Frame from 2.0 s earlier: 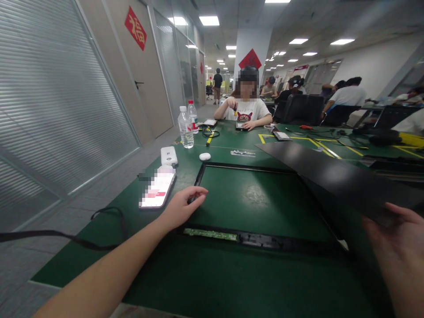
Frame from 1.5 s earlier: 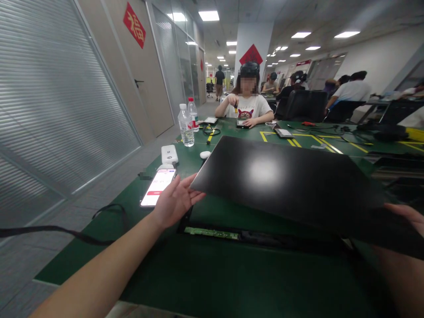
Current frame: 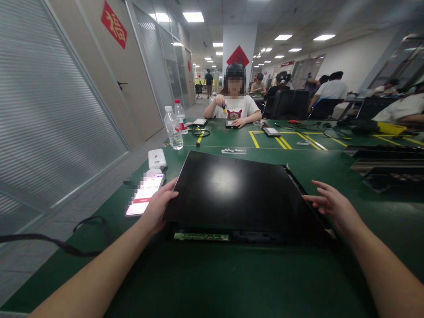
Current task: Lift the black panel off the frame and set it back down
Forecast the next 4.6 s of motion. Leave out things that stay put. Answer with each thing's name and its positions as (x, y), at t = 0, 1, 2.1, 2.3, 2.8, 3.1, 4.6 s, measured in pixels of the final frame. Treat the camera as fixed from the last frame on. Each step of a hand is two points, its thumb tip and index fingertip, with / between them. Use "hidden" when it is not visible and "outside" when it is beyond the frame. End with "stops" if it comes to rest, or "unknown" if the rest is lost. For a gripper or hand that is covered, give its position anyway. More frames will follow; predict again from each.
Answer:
left hand: (182, 192)/(187, 177) (192, 197)/(195, 183) stops
right hand: (314, 189)/(310, 183) (315, 189)/(312, 185) (311, 191)/(308, 188) (311, 191)/(308, 188) (308, 196)/(308, 191) (307, 196)/(307, 191) (307, 197)/(306, 194)

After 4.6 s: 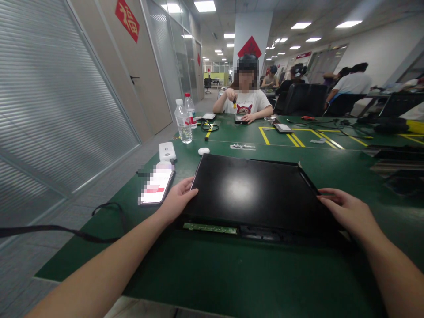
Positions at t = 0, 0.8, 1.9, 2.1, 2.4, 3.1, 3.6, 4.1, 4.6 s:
left hand: (204, 190)/(203, 179) (198, 184)/(198, 176) (195, 192)/(198, 187) (196, 192)/(198, 187) (198, 192)/(199, 187) (198, 193)/(199, 187) (198, 193)/(199, 187) (200, 215)/(209, 198) (199, 220)/(210, 209)

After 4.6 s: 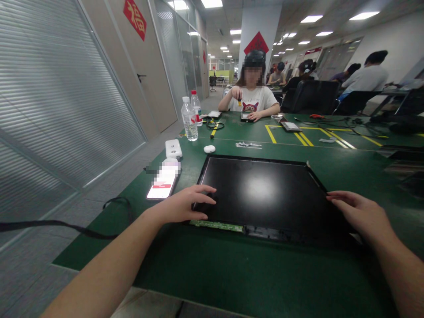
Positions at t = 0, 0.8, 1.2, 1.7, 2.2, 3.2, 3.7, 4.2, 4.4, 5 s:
left hand: (205, 217)/(216, 207) (204, 216)/(215, 207) (205, 215)/(215, 209) (205, 215)/(214, 211) (206, 197)/(209, 189) (197, 189)/(206, 185) (197, 189)/(200, 184) (196, 185)/(203, 180) (198, 181)/(205, 174) (199, 181)/(201, 171)

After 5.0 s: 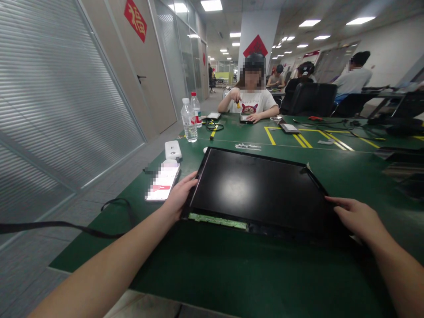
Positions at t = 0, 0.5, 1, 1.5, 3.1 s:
left hand: (199, 182)/(200, 172) (206, 184)/(204, 175) (203, 177)/(207, 173) (207, 187)/(207, 171) (208, 186)/(209, 170)

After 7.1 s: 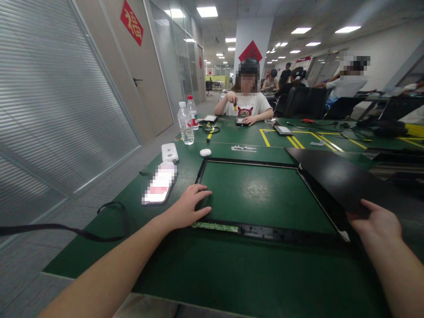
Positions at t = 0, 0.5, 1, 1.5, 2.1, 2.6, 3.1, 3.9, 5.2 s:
black flat panel: (348, 179) (341, 173) (293, 173) (261, 181) (246, 178) (251, 185) stops
left hand: (209, 209)/(212, 195) (208, 197)/(211, 186) (189, 175)/(193, 170) (185, 177)/(191, 168) (186, 179)/(192, 161) (196, 185)/(202, 169) (200, 188)/(206, 174) stops
right hand: (355, 202)/(365, 197) (368, 195)/(378, 192) (364, 196)/(360, 186) unknown

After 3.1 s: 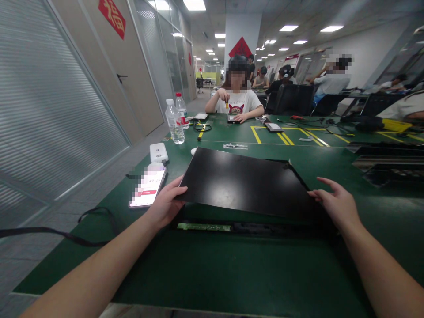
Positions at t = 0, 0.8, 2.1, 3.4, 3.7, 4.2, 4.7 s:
left hand: (191, 188)/(197, 173) (191, 189)/(195, 174) (189, 186)/(194, 175) (197, 196)/(193, 190) (194, 190)/(193, 187) (197, 194)/(192, 192) (194, 194)/(193, 192)
right hand: (313, 190)/(315, 179) (311, 192)/(312, 184) (309, 192)/(309, 189) (310, 193)/(308, 193) stops

